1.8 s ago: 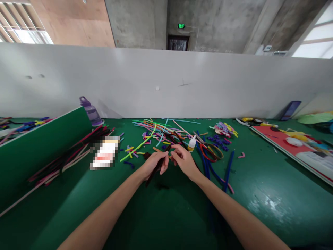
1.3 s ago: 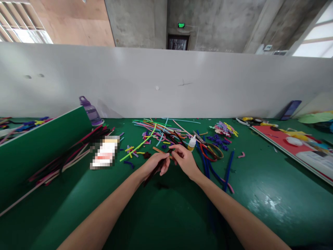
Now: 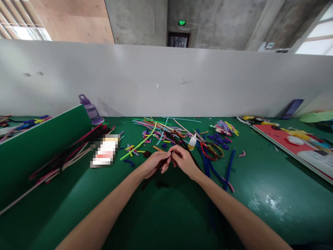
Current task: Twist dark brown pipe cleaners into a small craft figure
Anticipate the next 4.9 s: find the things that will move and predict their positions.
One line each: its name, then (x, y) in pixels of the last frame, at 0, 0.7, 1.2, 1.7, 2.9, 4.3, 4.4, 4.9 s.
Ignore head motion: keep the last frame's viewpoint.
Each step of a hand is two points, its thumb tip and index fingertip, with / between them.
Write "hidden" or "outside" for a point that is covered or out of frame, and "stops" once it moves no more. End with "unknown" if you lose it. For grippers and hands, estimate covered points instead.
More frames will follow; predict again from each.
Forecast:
dark brown pipe cleaners: (158, 167) (158, 167) (159, 168) (160, 168) (160, 165) (171, 162) (171, 164) (148, 172)
left hand: (171, 152)/(169, 164) (171, 153)/(168, 163) (171, 153)/(169, 164) (172, 153)/(169, 163) (171, 153)/(171, 161) (170, 165)/(168, 171) (169, 169)/(170, 171) (162, 160)/(162, 167)
right hand: (171, 153)/(169, 153) (172, 154)/(170, 154) (172, 154)/(170, 154) (172, 155)/(169, 155) (174, 152)/(170, 153) (175, 163)/(179, 170) (174, 165)/(179, 172) (168, 163)/(165, 162)

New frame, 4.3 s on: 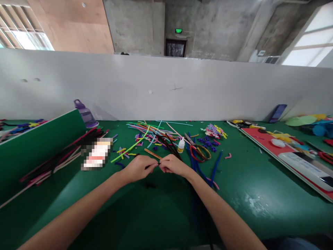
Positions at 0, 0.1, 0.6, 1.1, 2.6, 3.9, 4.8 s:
dark brown pipe cleaners: (158, 164) (157, 167) (136, 174) (149, 171) (145, 168) (151, 176) (155, 176)
left hand: (157, 167)/(155, 172) (155, 170)/(156, 173) (150, 162)/(149, 169) (152, 168)/(151, 174) (148, 158)/(148, 161) (152, 163)/(149, 170) (153, 164)/(150, 171)
right hand: (162, 166)/(165, 172) (161, 167)/(165, 173) (155, 165)/(153, 164) (153, 167)/(154, 172) (149, 169)/(154, 175) (155, 163)/(155, 166) (153, 164)/(156, 166)

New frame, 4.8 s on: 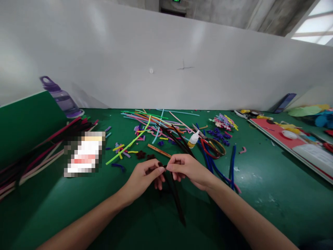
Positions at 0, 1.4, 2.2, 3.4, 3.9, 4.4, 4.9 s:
dark brown pipe cleaners: (171, 185) (165, 188) (163, 190) (153, 192) (162, 191) (164, 191) (166, 189)
left hand: (165, 168)/(161, 176) (165, 168)/(161, 176) (166, 174)/(159, 178) (163, 173)/(159, 180) (165, 175)/(160, 181) stops
right hand: (167, 167)/(170, 170) (168, 170)/(163, 165) (170, 173)/(169, 177) (165, 177)/(168, 181) (166, 172)/(171, 184) (167, 174)/(176, 181) (167, 161)/(172, 176)

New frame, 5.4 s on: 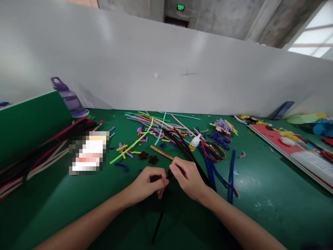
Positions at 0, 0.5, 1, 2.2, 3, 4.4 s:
dark brown pipe cleaners: (165, 192) (165, 194) (169, 185) (161, 170) (172, 183) (167, 187)
left hand: (170, 180)/(162, 188) (169, 186)/(161, 192) (169, 173)/(165, 183) (159, 159)/(163, 163) (163, 162)/(162, 172) (165, 170)/(160, 180)
right hand: (171, 165)/(177, 175) (168, 171)/(181, 178) (174, 157)/(172, 170) (165, 169)/(168, 180) (166, 171)/(165, 184) (166, 172)/(170, 185)

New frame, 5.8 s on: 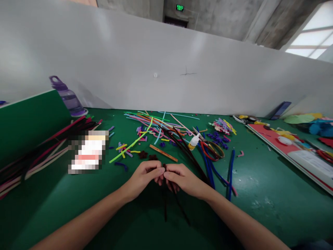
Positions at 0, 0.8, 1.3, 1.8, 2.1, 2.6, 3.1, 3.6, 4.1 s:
dark brown pipe cleaners: (168, 185) (165, 182) (165, 184) (162, 183) (161, 177) (161, 178) (166, 179) (164, 177) (163, 176)
left hand: (165, 169)/(160, 180) (162, 161)/(162, 174) (166, 168)/(160, 175) (166, 168)/(160, 175) (165, 165)/(163, 171) (166, 167)/(162, 173) (166, 166)/(164, 172) (166, 166)/(162, 171) (166, 165)/(161, 170)
right hand: (164, 173)/(163, 183) (164, 175)/(164, 184) (166, 177)/(167, 185) (169, 169)/(171, 172) (170, 167)/(170, 170) (169, 165)/(170, 166) (169, 165)/(170, 171) (168, 168)/(170, 169) (167, 166)/(171, 169)

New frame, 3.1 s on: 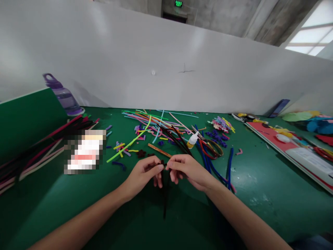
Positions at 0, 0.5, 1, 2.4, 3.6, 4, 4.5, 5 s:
right hand: (168, 164)/(168, 170) (166, 167)/(169, 168) (165, 165)/(169, 168) (165, 172)/(169, 179) (167, 168)/(172, 180) (165, 164)/(174, 178) (166, 168)/(174, 177) (167, 159)/(172, 173)

